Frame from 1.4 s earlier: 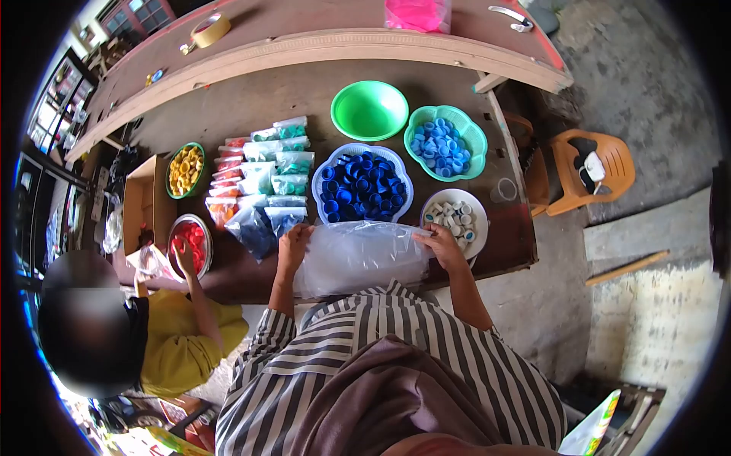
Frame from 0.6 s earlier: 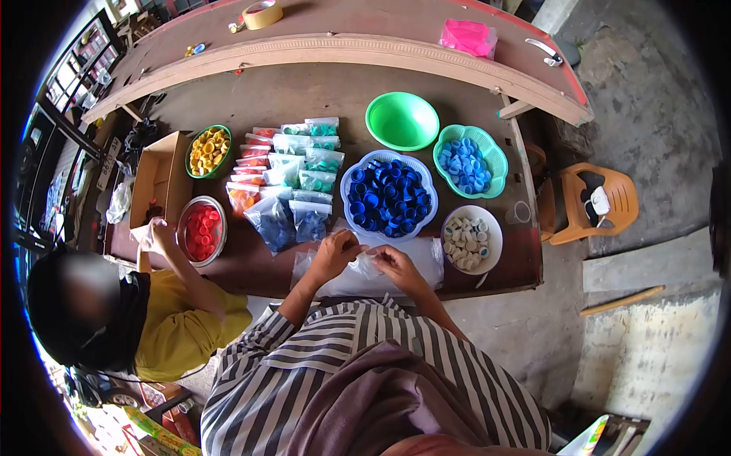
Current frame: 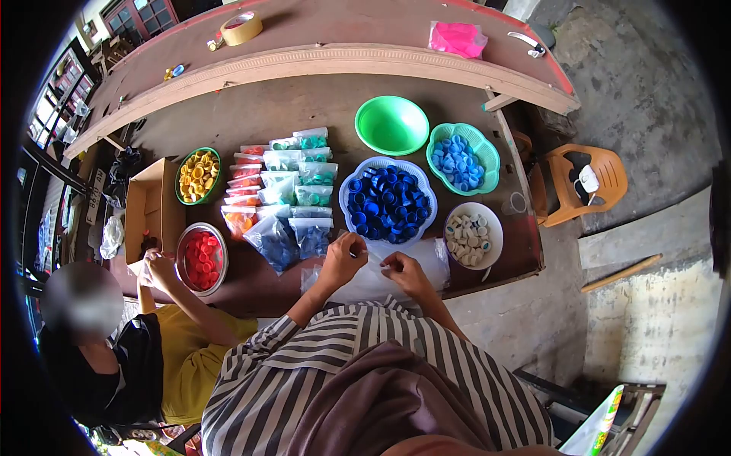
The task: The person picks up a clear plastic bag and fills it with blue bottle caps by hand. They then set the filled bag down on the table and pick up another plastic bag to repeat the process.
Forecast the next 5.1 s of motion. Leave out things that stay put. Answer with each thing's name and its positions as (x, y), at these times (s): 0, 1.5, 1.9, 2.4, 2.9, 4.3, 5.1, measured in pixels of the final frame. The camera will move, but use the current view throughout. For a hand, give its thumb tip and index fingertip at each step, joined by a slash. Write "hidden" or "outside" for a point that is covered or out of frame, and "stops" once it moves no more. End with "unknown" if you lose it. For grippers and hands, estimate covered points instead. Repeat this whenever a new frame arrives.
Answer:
clear plastic bag: (372, 266) (373, 261) (360, 250) (356, 239) (358, 246) (355, 251) (363, 242)
left hand: (366, 254)/(361, 248) (353, 258)/(361, 254) (340, 250)/(352, 232) (345, 241)/(348, 223) (350, 247)/(354, 221) (351, 250)/(353, 227) (356, 247)/(362, 218)
right hand: (382, 270)/(383, 265) (376, 254)/(387, 251) (382, 219)/(386, 211) (379, 217)/(381, 197) (384, 224)/(387, 197) (382, 197)/(390, 192) (373, 227)/(371, 217)

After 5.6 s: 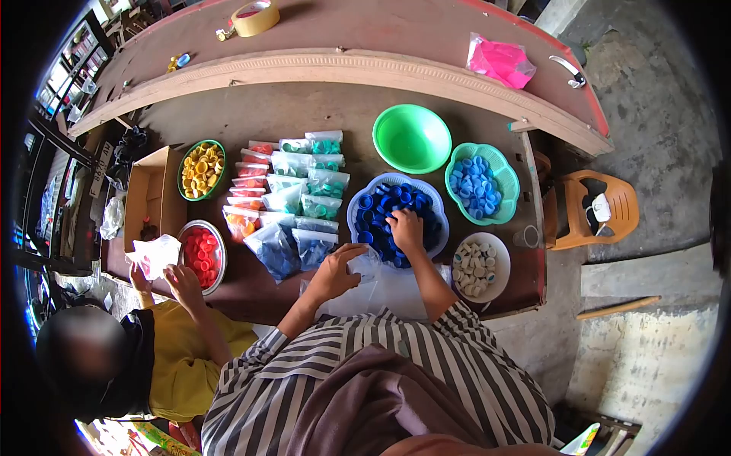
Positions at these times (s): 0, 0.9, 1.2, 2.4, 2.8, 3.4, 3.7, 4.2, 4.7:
clear plastic bag: (365, 268) (370, 288) (353, 265) (367, 255) (366, 274) (358, 272) (357, 268) (362, 258) (355, 248)
dark blue bottle cap: hidden hidden hidden (399, 218) (397, 269) hidden hidden hidden hidden
left hand: (357, 277)/(367, 250) (359, 293)/(377, 268) (342, 281)/(356, 254) (352, 265)/(367, 239) (352, 281)/(367, 252) (347, 274)/(361, 251) (347, 269)/(362, 246) (350, 260)/(365, 237) (344, 251)/(359, 229)
right hand: (387, 218)/(393, 214) (377, 287)/(380, 273) (400, 276)/(400, 263) (396, 227)/(403, 214) (390, 271)/(388, 261) outside outside outside (449, 189)/(453, 185)

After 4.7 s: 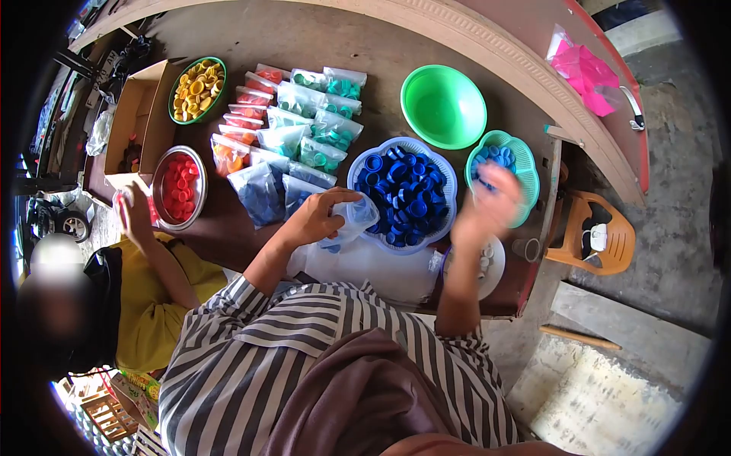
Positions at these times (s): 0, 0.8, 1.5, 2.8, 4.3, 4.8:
clear plastic bag: (351, 221) (351, 243) (342, 234) (347, 259) (340, 221) (351, 236)
left hand: (337, 222)/(360, 200) (344, 237)/(368, 213) (327, 234)/(350, 212) (330, 263)/(360, 238) (322, 219)/(343, 194) (336, 235)/(359, 211)
right hand: (483, 196)/(488, 192) (376, 237)/(383, 228) (411, 189)/(407, 182) (423, 202)/(422, 205) (411, 191)/(414, 189) (400, 232)/(405, 226)

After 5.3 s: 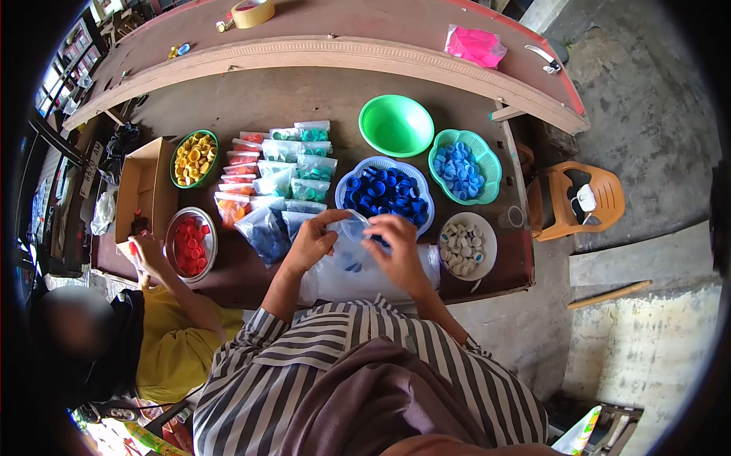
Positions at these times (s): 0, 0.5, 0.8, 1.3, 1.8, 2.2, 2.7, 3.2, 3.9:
clear plastic bag: (352, 243) (345, 231) (344, 229) (348, 228) (342, 237) (348, 234) (342, 229) (339, 219) (337, 224)
left hand: (331, 238)/(348, 218) (324, 230)/(341, 211) (326, 229)/(342, 211) (330, 229)/(346, 209) (323, 240)/(340, 218) (330, 235)/(347, 214) (325, 229)/(341, 206) (323, 209)/(337, 192) (326, 219)/(340, 198)
right hand: (367, 242)/(371, 235) (408, 206)/(406, 200) (400, 204)/(404, 201) (369, 219)/(369, 207) (399, 208)/(401, 206) (408, 199)/(408, 196) (404, 184)/(405, 183) (398, 200)/(399, 201) (389, 180)/(387, 177)

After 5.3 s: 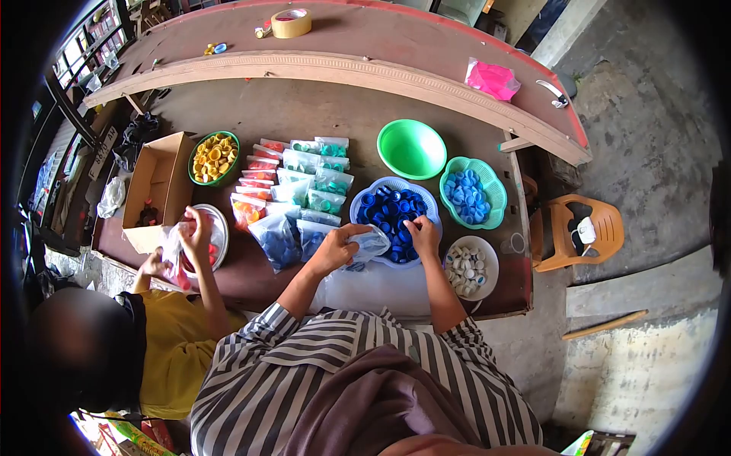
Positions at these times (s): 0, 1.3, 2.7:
clear plastic bag: (365, 247) (374, 269) (392, 240)
left hand: (353, 249)/(371, 232) (361, 288)/(372, 247) (353, 244)/(358, 245)
right hand: (404, 222)/(414, 224) (400, 255)/(400, 248) (437, 225)/(431, 229)

